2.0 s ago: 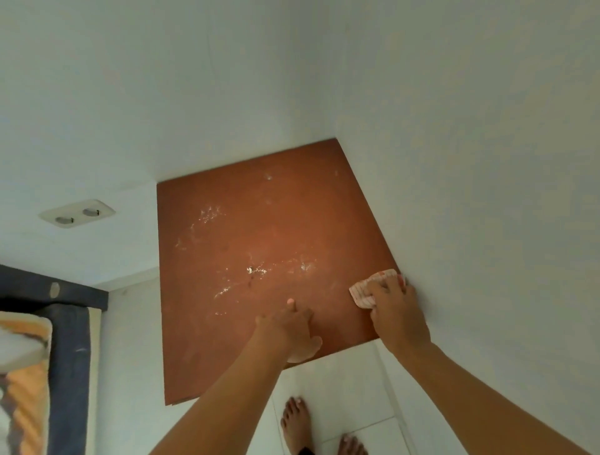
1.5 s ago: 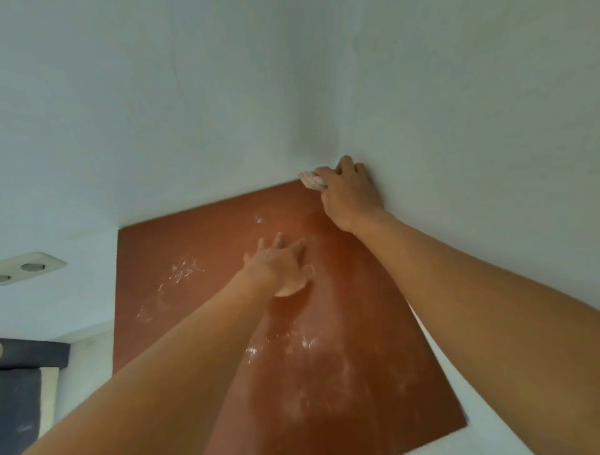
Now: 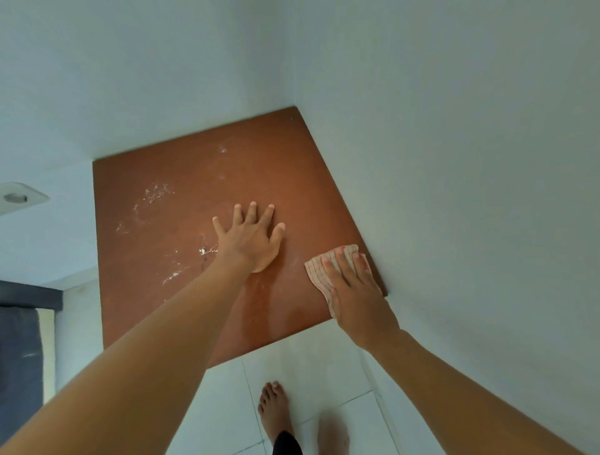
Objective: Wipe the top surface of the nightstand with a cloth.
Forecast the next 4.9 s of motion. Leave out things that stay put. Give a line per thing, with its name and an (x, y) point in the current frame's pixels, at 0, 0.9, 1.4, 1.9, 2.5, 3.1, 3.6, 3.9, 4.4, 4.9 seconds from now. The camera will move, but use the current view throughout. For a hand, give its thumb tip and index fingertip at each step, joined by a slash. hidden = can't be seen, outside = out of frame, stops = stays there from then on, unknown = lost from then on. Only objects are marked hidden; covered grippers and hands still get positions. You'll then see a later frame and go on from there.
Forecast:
red and white checked cloth: (334, 272) (229, 130) (242, 136) (271, 202) (327, 343) (238, 178) (202, 154) (210, 153) (240, 224) (293, 373)
left hand: (282, 222)/(270, 204) (221, 169)/(213, 157) (215, 166)/(212, 148) (223, 169)/(217, 159) (234, 249)/(224, 227) (196, 199)/(187, 185) (179, 156)/(178, 146) (178, 162)/(179, 148) (198, 197)/(194, 181) (202, 292)/(199, 267)
right hand: (332, 292)/(331, 267) (240, 143)/(231, 121) (226, 145)/(226, 124) (254, 216)/(255, 187) (341, 373)/(314, 346) (262, 196)/(240, 167) (195, 148)/(196, 135) (194, 156)/(197, 135) (220, 238)/(228, 207) (306, 389)/(300, 365)

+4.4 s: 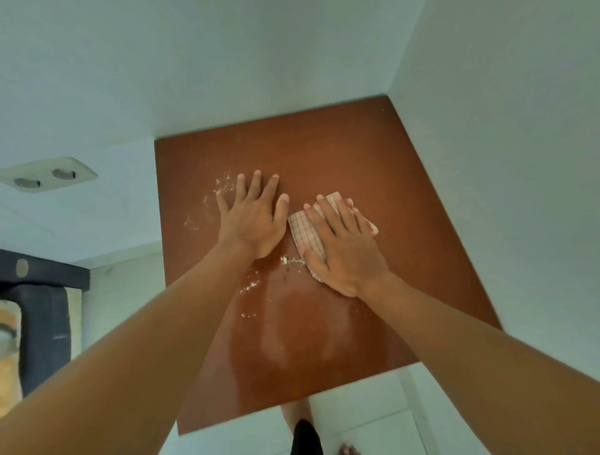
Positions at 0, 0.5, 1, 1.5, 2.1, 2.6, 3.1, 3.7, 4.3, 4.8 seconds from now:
red and white checked cloth: (328, 231) (388, 415) (322, 300) (228, 130) (258, 155) (293, 272) (358, 443) (286, 215) (290, 126) (318, 179)
left hand: (285, 196)/(274, 174) (300, 316)/(286, 280) (231, 269)/(223, 239) (197, 154)/(197, 141) (206, 158)/(205, 142) (208, 236)/(202, 212) (199, 340)/(190, 302) (207, 231)/(203, 206) (253, 144)/(253, 133) (274, 168)/(265, 156)
right hand: (307, 246)/(312, 208) (407, 439)/(393, 405) (343, 315)/(328, 275) (244, 139)/(231, 121) (232, 165)/(236, 135) (267, 297)/(268, 253) outside/(358, 434) (306, 231)/(298, 194) (273, 141)/(269, 116) (301, 200)/(297, 171)

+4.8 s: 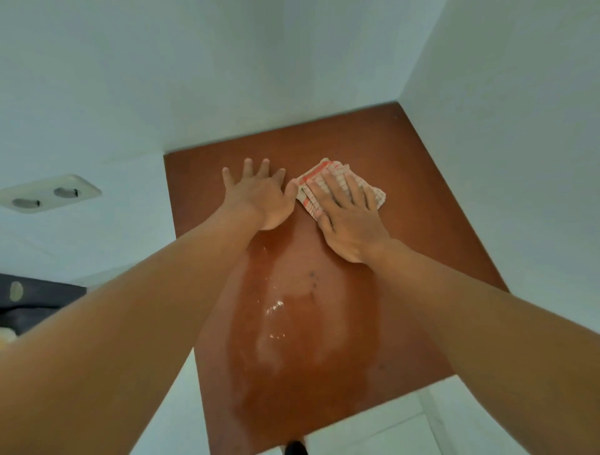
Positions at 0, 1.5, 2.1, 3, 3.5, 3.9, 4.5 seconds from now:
red and white checked cloth: (337, 190) (209, 158) (219, 162) (300, 384) outside (224, 250) (189, 169)
left hand: (293, 180)/(280, 168) (191, 190)/(185, 174) (185, 181)/(183, 158) (209, 343)/(196, 306) (199, 392)/(187, 347) (177, 274)/(172, 245) (169, 163)/(161, 147)
right hand: (321, 211)/(314, 181) (229, 169)/(213, 140) (211, 170)/(208, 142) (303, 427)/(289, 368) outside (258, 270)/(230, 233) (248, 176)/(240, 155)

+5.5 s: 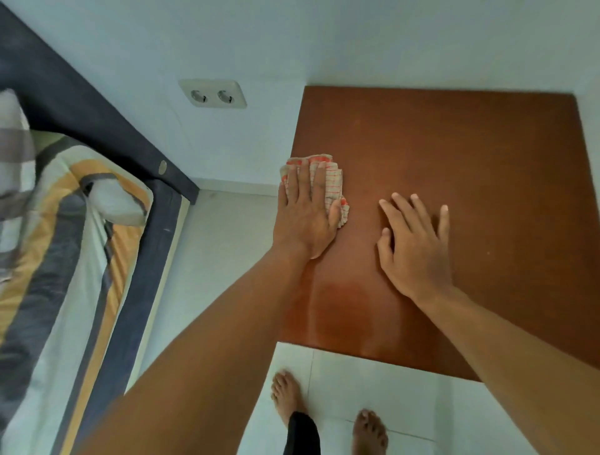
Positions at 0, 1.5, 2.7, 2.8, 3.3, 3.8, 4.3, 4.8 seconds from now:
red and white checked cloth: (316, 189) (315, 271) (344, 212) (340, 207) (367, 90) (376, 105) (366, 201) (352, 353)
left hand: (336, 200)/(317, 166) (304, 292)/(300, 255) (320, 148)/(316, 131) (318, 142)/(318, 123) (307, 140)/(319, 121) (312, 141)/(320, 120) (312, 160)/(310, 138) (287, 260)/(280, 234)
right hand: (389, 229)/(388, 201) (370, 313)/(367, 261) (364, 175)/(352, 168) (349, 170)/(353, 160) (373, 102)/(377, 84) (352, 113)/(367, 86) (341, 218)/(351, 183) (350, 395)/(331, 351)

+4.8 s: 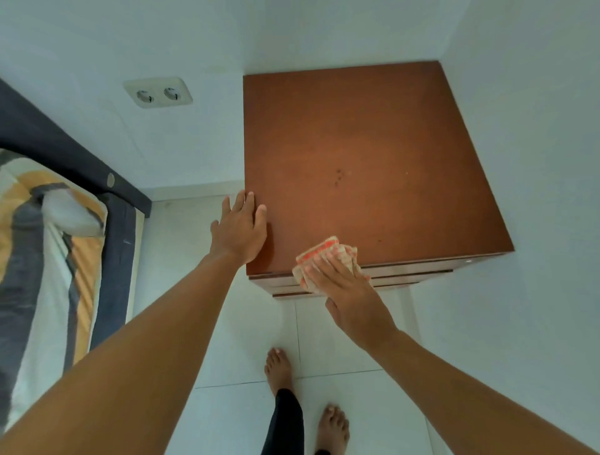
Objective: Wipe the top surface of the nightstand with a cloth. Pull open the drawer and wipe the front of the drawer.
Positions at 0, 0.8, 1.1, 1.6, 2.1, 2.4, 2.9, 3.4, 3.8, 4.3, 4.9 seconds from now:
red and white checked cloth: (327, 264) (278, 153) (273, 209) (327, 344) (392, 302) (376, 310) (373, 307) (363, 303) (364, 304) (364, 304) (368, 307)
wooden drawer with a metal lock: (380, 271) (380, 271) (380, 271) (380, 271) (380, 271) (380, 271) (380, 271) (380, 271) (380, 271) (367, 276) (375, 286)
left hand: (261, 205)/(249, 191) (244, 152)/(249, 140) (248, 155)/(246, 145) (275, 204)/(274, 195) (321, 299)/(311, 276) (301, 305)/(288, 276) (305, 301)/(285, 274) (307, 295)/(285, 273) (300, 298)/(280, 275) (307, 300)/(282, 272) (298, 303)/(282, 269)
right hand: (333, 296)/(311, 267) (259, 167)/(257, 143) (264, 234)/(255, 205) (331, 339)/(328, 337) (385, 295)/(393, 265) (372, 296)/(380, 262) (364, 298)/(378, 267) (356, 297)/(375, 264) (352, 296)/(373, 266) (353, 293)/(375, 265) (357, 294)/(377, 264)

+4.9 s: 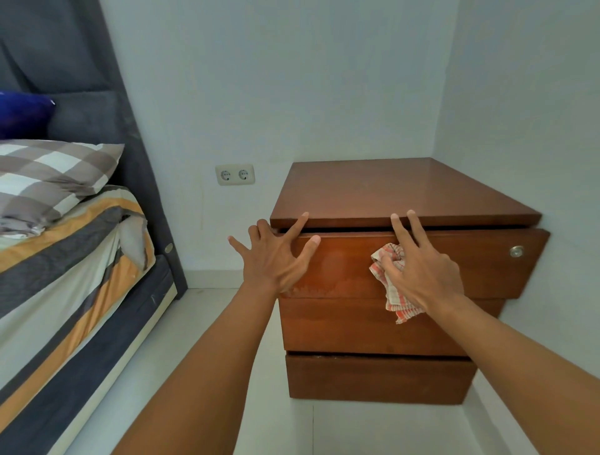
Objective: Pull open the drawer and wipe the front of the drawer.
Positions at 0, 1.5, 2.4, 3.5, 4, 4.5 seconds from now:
red and white checked cloth: (396, 280) (423, 242) (499, 236) (516, 240) (443, 246) (451, 266)
left hand: (315, 234)/(304, 210) (311, 252)/(295, 231) (308, 254)/(295, 228) (307, 255)/(295, 232) (312, 257)/(296, 231) (316, 259)/(295, 233)
right hand: (380, 253)/(394, 215) (431, 243)/(427, 226) (514, 244)/(511, 225) (506, 255)/(528, 227) (430, 271)/(438, 242) (410, 282)/(441, 252)

